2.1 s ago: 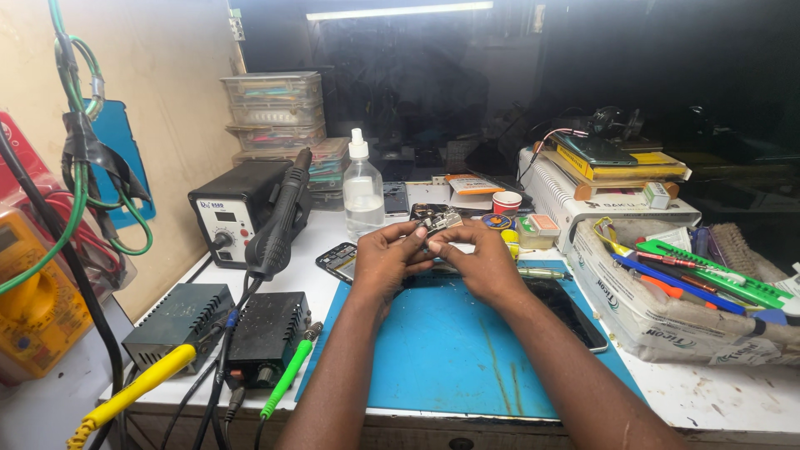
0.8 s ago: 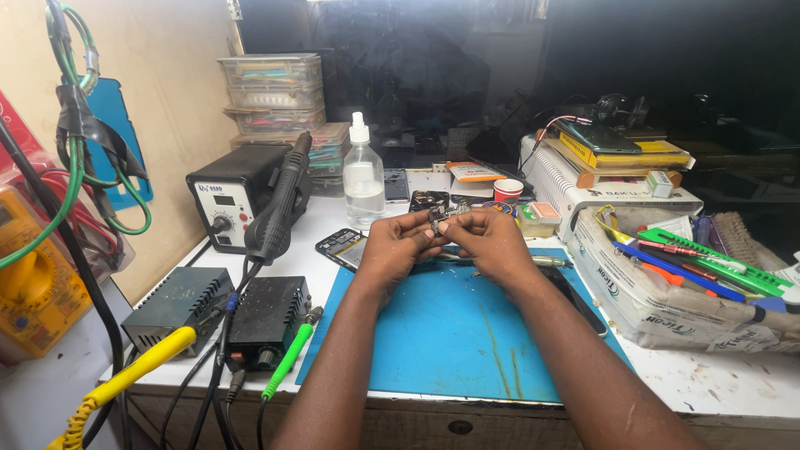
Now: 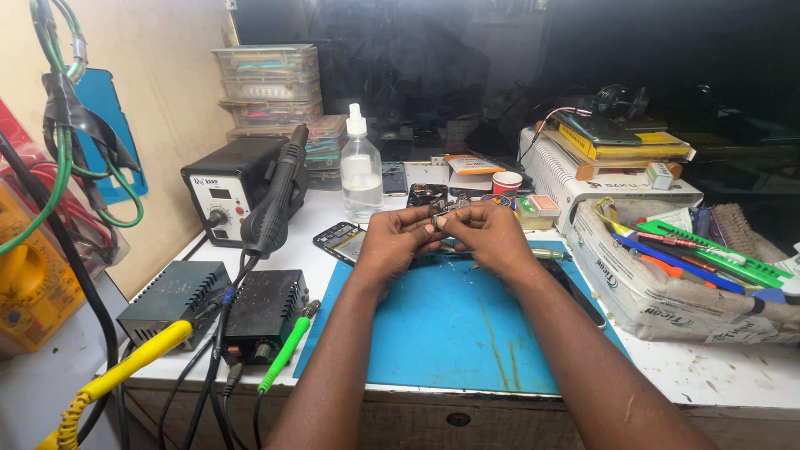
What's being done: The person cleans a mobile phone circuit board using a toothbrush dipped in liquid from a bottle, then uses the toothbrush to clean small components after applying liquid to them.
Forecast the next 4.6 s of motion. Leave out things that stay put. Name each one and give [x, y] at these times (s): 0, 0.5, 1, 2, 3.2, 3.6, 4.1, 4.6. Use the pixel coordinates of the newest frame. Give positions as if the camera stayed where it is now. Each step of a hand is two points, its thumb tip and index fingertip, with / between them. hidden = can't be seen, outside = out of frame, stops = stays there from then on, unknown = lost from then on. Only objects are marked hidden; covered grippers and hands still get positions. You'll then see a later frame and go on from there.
small phone circuit board: [446, 209] [446, 208] [445, 210] [326, 190] [405, 206] [403, 223] [416, 223] [417, 223]
left hand: [434, 228]/[440, 210] [437, 226]/[440, 213] [427, 224]/[432, 212] [319, 197]/[319, 197] [386, 204]/[390, 204] [390, 206]/[398, 205] [420, 229]/[416, 204] [426, 231]/[424, 205]
right hand: [440, 221]/[442, 228] [440, 222]/[441, 228] [456, 209]/[463, 186] [404, 250]/[403, 241] [450, 213]/[448, 202] [447, 215]/[445, 204] [438, 225]/[437, 215] [436, 230]/[438, 222]

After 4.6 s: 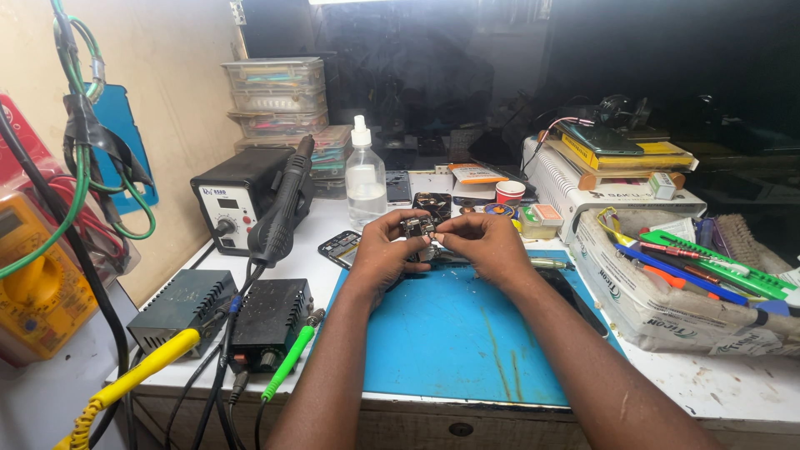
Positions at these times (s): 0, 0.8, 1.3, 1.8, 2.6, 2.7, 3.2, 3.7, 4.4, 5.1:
small phone circuit board: [420, 233] [422, 233] [421, 233] [420, 232] [371, 214] [357, 214] [350, 218] [376, 218] [429, 239] [429, 243]
left hand: [430, 241]/[428, 215] [437, 245]/[431, 215] [433, 244]/[431, 216] [433, 242]/[432, 213] [387, 213]/[376, 194] [370, 208]/[355, 191] [358, 213]/[342, 195] [386, 217]/[372, 198] [412, 231]/[411, 229] [426, 240]/[427, 236]
right hand: [440, 239]/[441, 232] [440, 239]/[453, 224] [441, 240]/[453, 222] [439, 239]/[453, 220] [434, 238]/[443, 223] [425, 247]/[429, 236] [399, 276]/[380, 259] [422, 239]/[424, 231] [443, 224]/[446, 214] [437, 239]/[439, 230]

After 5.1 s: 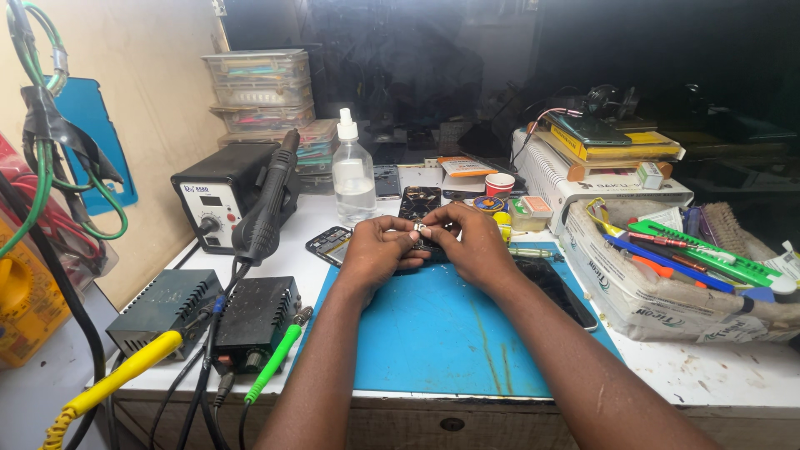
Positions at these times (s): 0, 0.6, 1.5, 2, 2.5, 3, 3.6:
small phone circuit board: [419, 238] [416, 233] [424, 228] [401, 211] [405, 219] [324, 222] [317, 222]
left hand: [415, 234]/[417, 230] [416, 226]/[416, 225] [411, 221]/[414, 217] [372, 208]/[375, 204] [375, 209]/[378, 209] [322, 219]/[325, 218] [319, 227]/[304, 221]
right hand: [426, 232]/[428, 223] [425, 232]/[427, 221] [430, 223]/[434, 209] [428, 217]/[441, 200] [424, 223]/[432, 210] stops

